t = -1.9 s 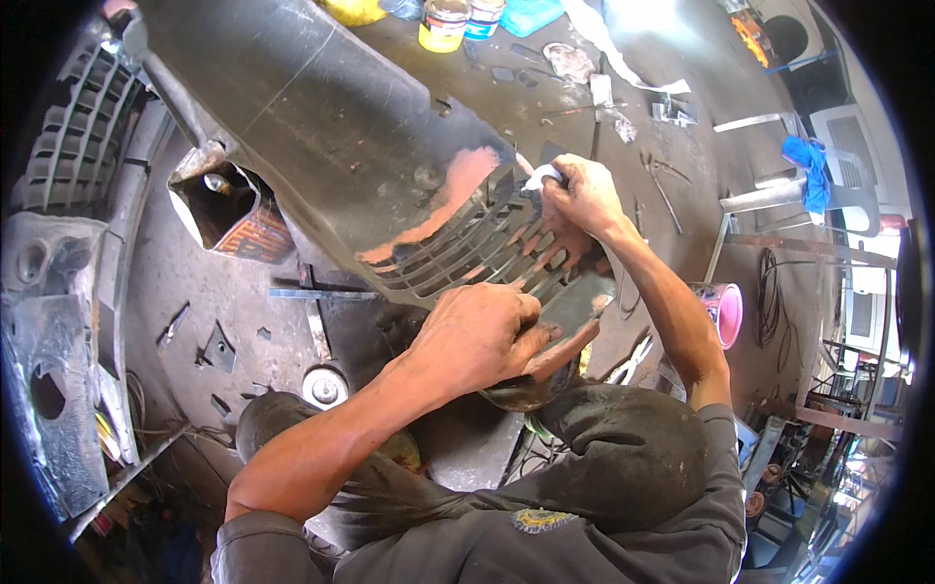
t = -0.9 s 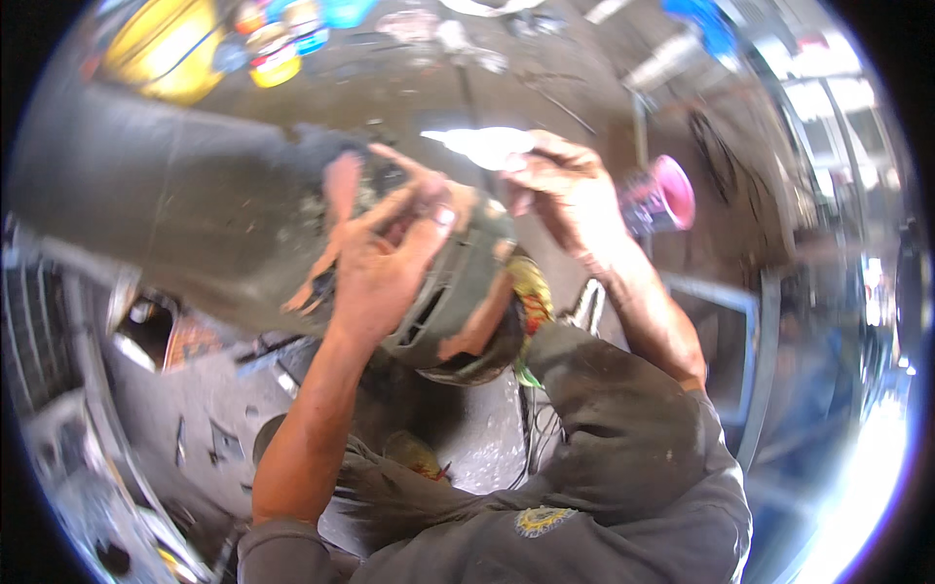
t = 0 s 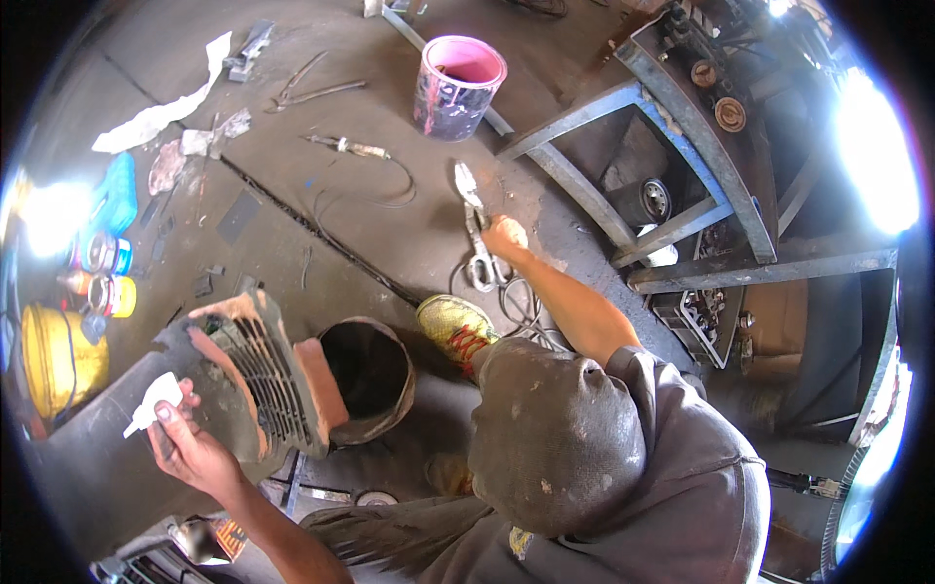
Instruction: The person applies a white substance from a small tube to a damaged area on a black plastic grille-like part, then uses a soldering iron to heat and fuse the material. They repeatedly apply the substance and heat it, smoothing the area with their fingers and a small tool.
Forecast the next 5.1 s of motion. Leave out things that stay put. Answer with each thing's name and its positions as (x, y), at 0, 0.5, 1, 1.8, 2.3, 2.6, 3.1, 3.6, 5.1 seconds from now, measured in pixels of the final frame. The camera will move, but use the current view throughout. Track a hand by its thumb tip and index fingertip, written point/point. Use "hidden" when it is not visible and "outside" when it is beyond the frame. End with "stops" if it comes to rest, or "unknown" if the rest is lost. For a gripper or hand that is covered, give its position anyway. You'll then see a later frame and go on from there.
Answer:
small white glue tube: (156, 401) (165, 384) (164, 389) (158, 401) (145, 503) (150, 529) (152, 523) (153, 517) (192, 337)
left hand: (157, 406)/(167, 388) (166, 388)/(165, 371) (167, 390)/(165, 376) (170, 406)/(155, 391) (159, 499)/(142, 492) (163, 525)/(147, 520) unknown
right hand: (487, 230)/(490, 228) (522, 204)/(507, 194) (523, 208)/(514, 203) (491, 192)/(498, 197) (225, 282)/(228, 270) (211, 295)/(215, 279) (208, 299)/(217, 282) (208, 298)/(217, 284) (204, 327)/(195, 323)

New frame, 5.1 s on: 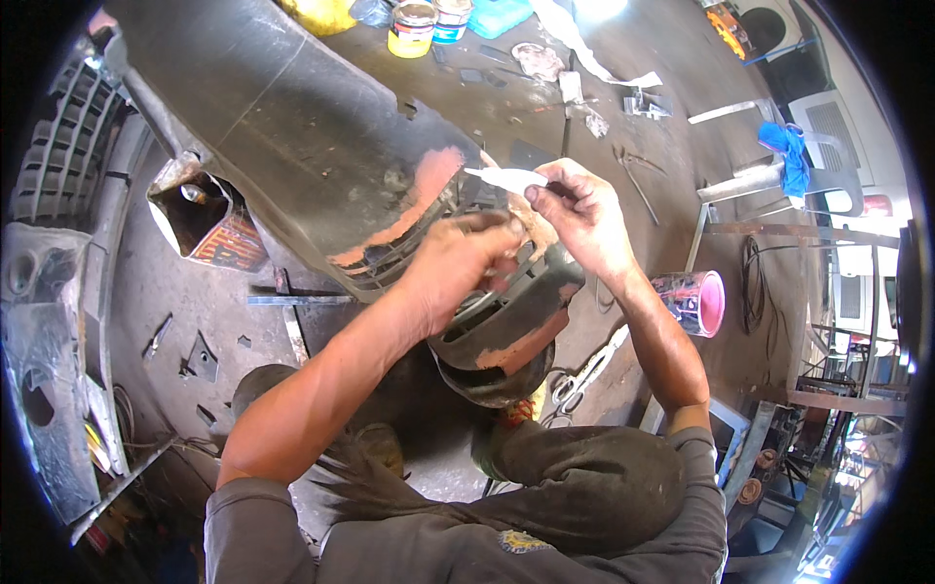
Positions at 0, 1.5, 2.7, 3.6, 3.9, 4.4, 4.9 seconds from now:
left hand: (521, 230)/(521, 223) (518, 318)/(512, 297) (515, 315)/(509, 293) (513, 320)/(508, 299) (513, 315)/(509, 295) stops
right hand: (531, 196)/(529, 184) (523, 173)/(525, 164) (508, 168)/(493, 157) (508, 173)/(495, 161) stops

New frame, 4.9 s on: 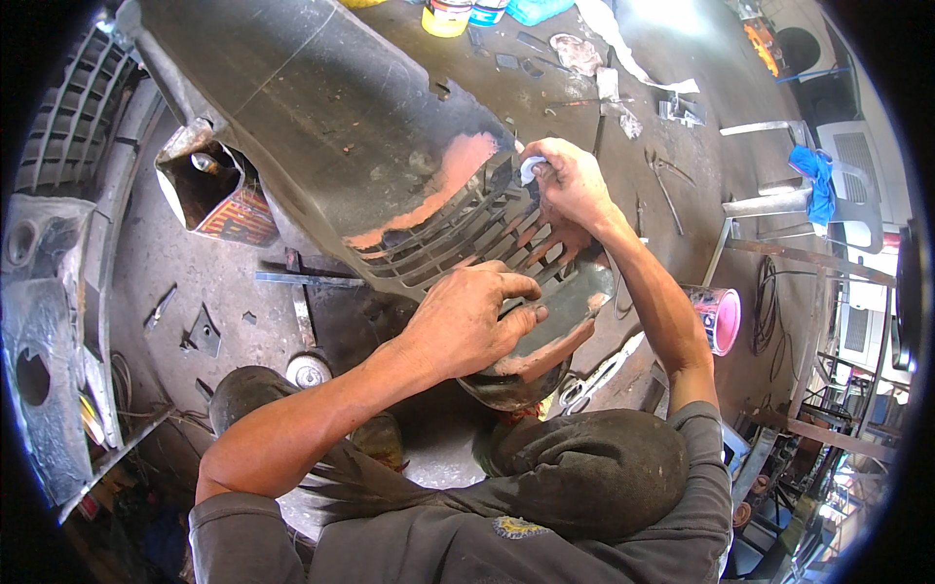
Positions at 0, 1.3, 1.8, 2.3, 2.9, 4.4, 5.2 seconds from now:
small white glue tube: (530, 168) (530, 166) (531, 160) (567, 183) (606, 210) (479, 222) (326, 164)
left hand: (533, 318)/(530, 295) (530, 314)/(524, 290) (529, 313)/(524, 290) (530, 304)/(531, 286) (514, 291)/(515, 273) (519, 242)/(518, 220) (351, 152)/(365, 141)
right hand: (537, 169)/(526, 154) (541, 172)/(527, 153) (541, 166)/(529, 149) (665, 291)/(670, 284) (633, 222)/(632, 206) (653, 234)/(660, 214) (621, 226)/(623, 236)

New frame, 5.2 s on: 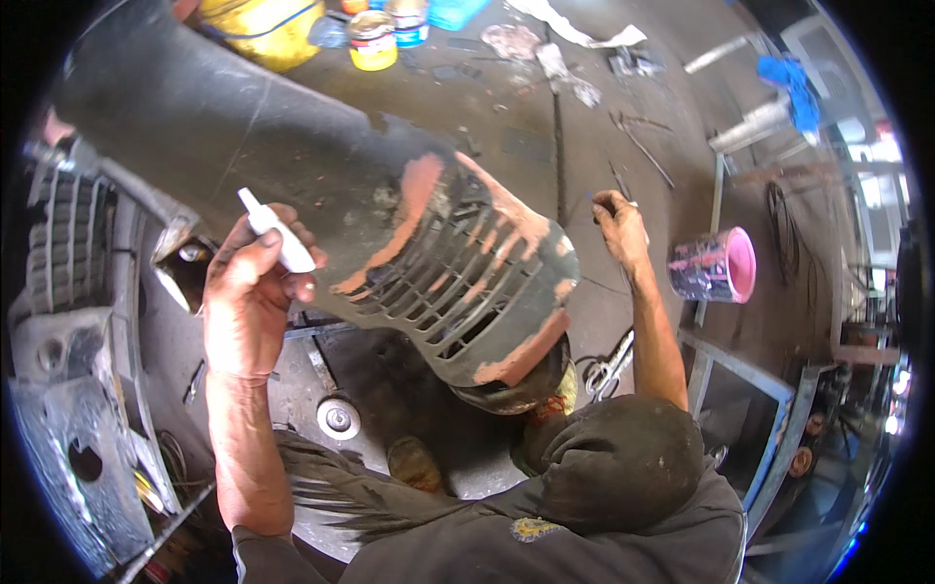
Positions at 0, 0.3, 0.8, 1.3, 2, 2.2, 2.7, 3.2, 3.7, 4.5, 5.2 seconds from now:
small white glue tube: (279, 235) (284, 238) (289, 202) (288, 187) (184, 453) (260, 434) (252, 377) stops
corded soldering iron: (621, 182) (621, 182) (621, 182) (621, 182) (655, 205) (670, 198) (826, 260) (768, 212) (784, 263) (692, 230) (646, 251)
left hand: (268, 234)/(288, 214) (287, 225)/(301, 206) (304, 196)/(305, 160) (318, 184)/(323, 154) (205, 466)/(205, 469) (272, 435)/(262, 429) (252, 384)/(237, 383) (171, 462)/(166, 452) (342, 373)/(337, 362) (400, 409)/(400, 390) (430, 334)/(432, 316)
right hand: (594, 199)/(601, 209) (647, 251)/(649, 256) (682, 321)/(682, 316) (649, 344)/(648, 338) (635, 224)/(639, 222) (669, 216)/(668, 215) (836, 263)/(830, 240) (783, 275)/(784, 242) (790, 327)/(799, 277) (709, 279)/(715, 239) (682, 299)/(687, 237)

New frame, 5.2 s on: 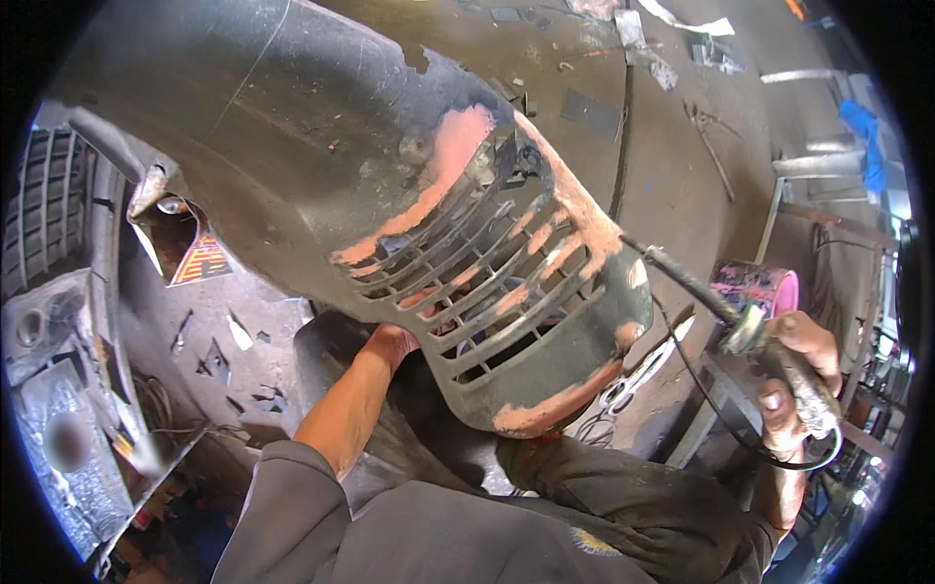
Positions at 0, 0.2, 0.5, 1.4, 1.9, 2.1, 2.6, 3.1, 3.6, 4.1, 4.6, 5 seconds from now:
corded soldering iron: (751, 334) (705, 284) (639, 217) (602, 211) (635, 209) (734, 206) (674, 235) (682, 239) stops
thin black plastic strip: hidden hidden hidden hidden hidden hidden hidden hidden (563, 143) (669, 192) (642, 201) (651, 224)
left hand: (449, 314)/(455, 293) (465, 284)/(470, 262) (507, 192)/(508, 173) (508, 164)/(505, 147) (494, 160)/(489, 143) (491, 205)/(487, 186) (467, 280)/(460, 261) (446, 316)/(438, 299) (351, 411)/(351, 398) (674, 230)/(662, 195) (644, 200)/(630, 202) (501, 202)/(493, 207)
right hand: (761, 395)/(790, 326) (722, 331)/(745, 284) (681, 309)/(700, 228) (638, 293)/(615, 238) (658, 286)/(664, 238) (730, 255)/(741, 224) (668, 265)/(668, 230) (554, 145)/(542, 134) (564, 146)/(565, 145) (686, 192)/(673, 176) (656, 196)/(644, 184) (661, 193)/(657, 195)

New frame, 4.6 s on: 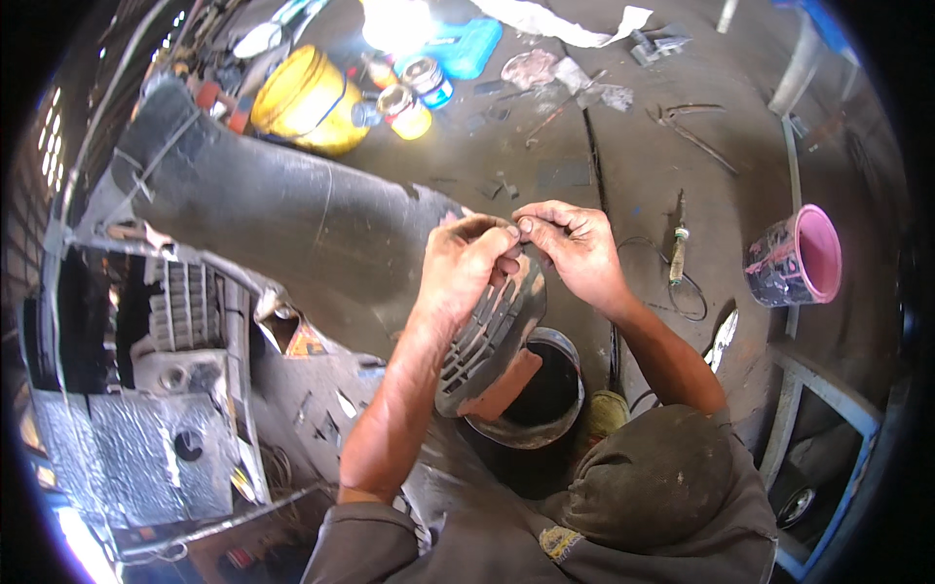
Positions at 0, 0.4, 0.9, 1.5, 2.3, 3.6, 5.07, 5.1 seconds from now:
thin black plastic strip: (517, 231) (589, 241) (557, 265) (554, 266) (555, 267) (556, 264) (643, 209) (640, 204)
left hand: (509, 230)/(513, 236) (473, 270)/(471, 276) (482, 255)/(480, 263) (481, 253)/(482, 262) (483, 250)/(488, 259) (484, 252)/(492, 259) (335, 426)/(340, 425) (338, 427)/(344, 426)
right hand: (526, 222)/(518, 218) (584, 211)/(587, 215) (563, 252)/(564, 254) (560, 256)/(560, 257) (558, 258)/(559, 260) (561, 253)/(561, 257) (648, 234)/(646, 231) (651, 224)/(648, 219)

